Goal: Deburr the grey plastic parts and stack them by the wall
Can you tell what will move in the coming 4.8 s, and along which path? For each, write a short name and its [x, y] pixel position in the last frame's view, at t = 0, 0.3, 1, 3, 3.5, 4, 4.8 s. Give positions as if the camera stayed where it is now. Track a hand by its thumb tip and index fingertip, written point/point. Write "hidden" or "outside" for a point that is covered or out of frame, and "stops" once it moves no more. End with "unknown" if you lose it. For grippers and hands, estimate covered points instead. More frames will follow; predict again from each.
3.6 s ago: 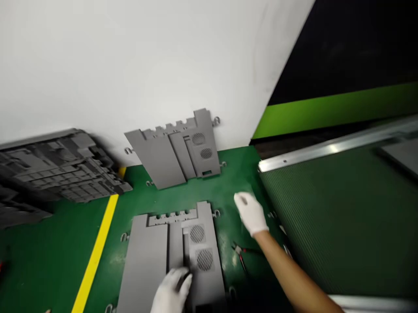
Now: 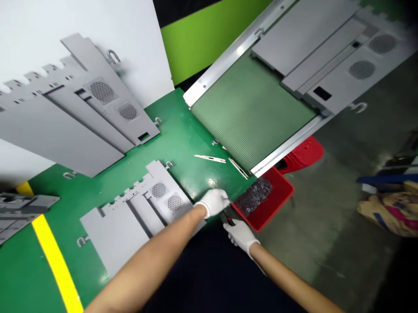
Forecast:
grey plastic panel with round vents: [136, 223] [136, 223] [136, 223] [157, 205] hidden hidden [146, 217]
red and black side cutters: [229, 218] [210, 202] [171, 168] [238, 207] [235, 198] [216, 205] [207, 199]
left hand: [228, 201]/[228, 200] [226, 193]/[227, 185] [175, 161]/[168, 168] [195, 209]/[192, 202] unknown

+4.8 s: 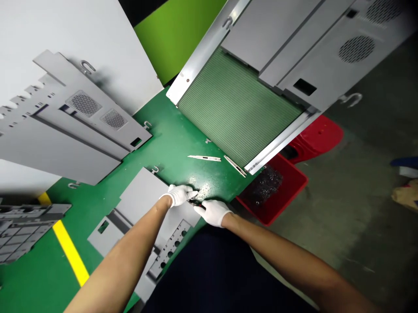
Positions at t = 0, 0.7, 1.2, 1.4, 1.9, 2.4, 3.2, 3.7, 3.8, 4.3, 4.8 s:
red and black side cutters: [197, 203] [196, 202] [195, 200] [194, 200] [211, 195] [205, 203] [158, 182] [153, 184] [153, 185] [152, 184] [150, 182]
left hand: [198, 193]/[191, 200] [197, 191]/[190, 199] [193, 191]/[190, 197] [193, 193]/[188, 197] [202, 182]/[200, 190] [158, 163]/[157, 167] [159, 170]/[158, 177] [155, 173]/[155, 177] [155, 174]/[156, 176] [154, 175]/[154, 176] [152, 172]/[152, 175]
right hand: [195, 207]/[204, 211] [195, 206]/[203, 208] [192, 204]/[201, 205] [192, 203]/[201, 205] [212, 198]/[218, 210] [205, 204]/[210, 217] [158, 184]/[167, 193] [153, 187]/[166, 193] [154, 186]/[167, 191] [152, 187]/[164, 191] [151, 184]/[164, 188]

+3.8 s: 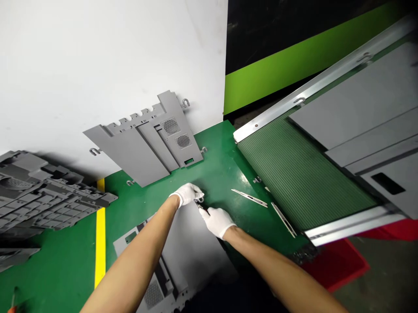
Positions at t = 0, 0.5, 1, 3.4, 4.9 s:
grey plastic panel with round vents: [180, 259] [180, 259] [180, 259] outside outside
red and black side cutters: [202, 207] [201, 206] [200, 203] [234, 234] [234, 234]
slim silver utility knife: [250, 197] [250, 197] [250, 197] [221, 213] hidden
left hand: [204, 196]/[202, 197] [204, 196]/[202, 197] [203, 194]/[200, 195] [54, 279]/[52, 265] outside
right hand: [201, 208]/[209, 217] [200, 208]/[206, 215] [200, 205]/[206, 212] [222, 222]/[224, 231] unknown

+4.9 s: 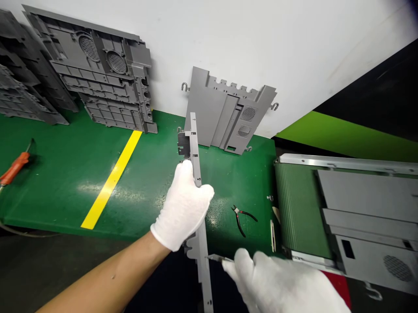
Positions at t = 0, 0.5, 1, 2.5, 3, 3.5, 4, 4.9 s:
grey plastic panel with round vents: [198, 228] [199, 230] [187, 212] [185, 200] stops
slim silver utility knife: hidden hidden hidden [199, 136] [198, 136] [199, 139] [199, 140] [212, 129]
left hand: [202, 190]/[196, 182] [202, 190]/[196, 181] [195, 152]/[174, 126] [194, 111]/[196, 122] stops

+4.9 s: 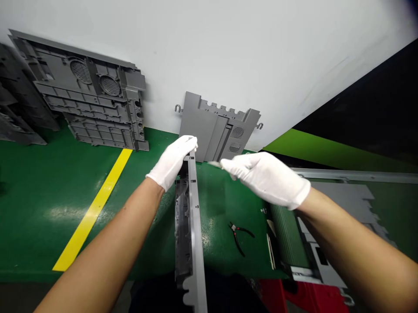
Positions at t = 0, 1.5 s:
grey plastic panel with round vents: [191, 230] [208, 222]
slim silver utility knife: [219, 164] [253, 186]
left hand: [196, 140]/[197, 149] [133, 177]/[131, 165]
right hand: [222, 167]/[236, 186] [234, 188]/[251, 198]

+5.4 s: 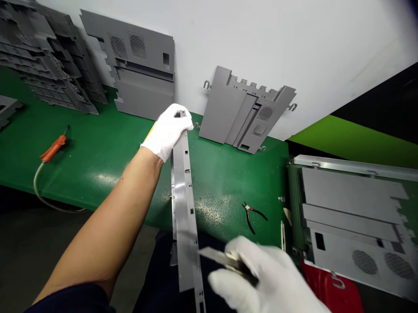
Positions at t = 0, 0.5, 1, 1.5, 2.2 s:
grey plastic panel with round vents: [185, 209] [176, 199] stops
slim silver utility knife: [225, 260] [192, 136] [187, 126] [189, 127] [190, 128]
left hand: [192, 126]/[191, 122] [180, 104]/[184, 120] [177, 106]/[183, 119] [180, 108]/[186, 120] [181, 108]/[186, 120]
right hand: [201, 266]/[231, 278] [196, 130]/[210, 151] [188, 124]/[204, 135] [193, 132]/[207, 136] [194, 130]/[210, 140]

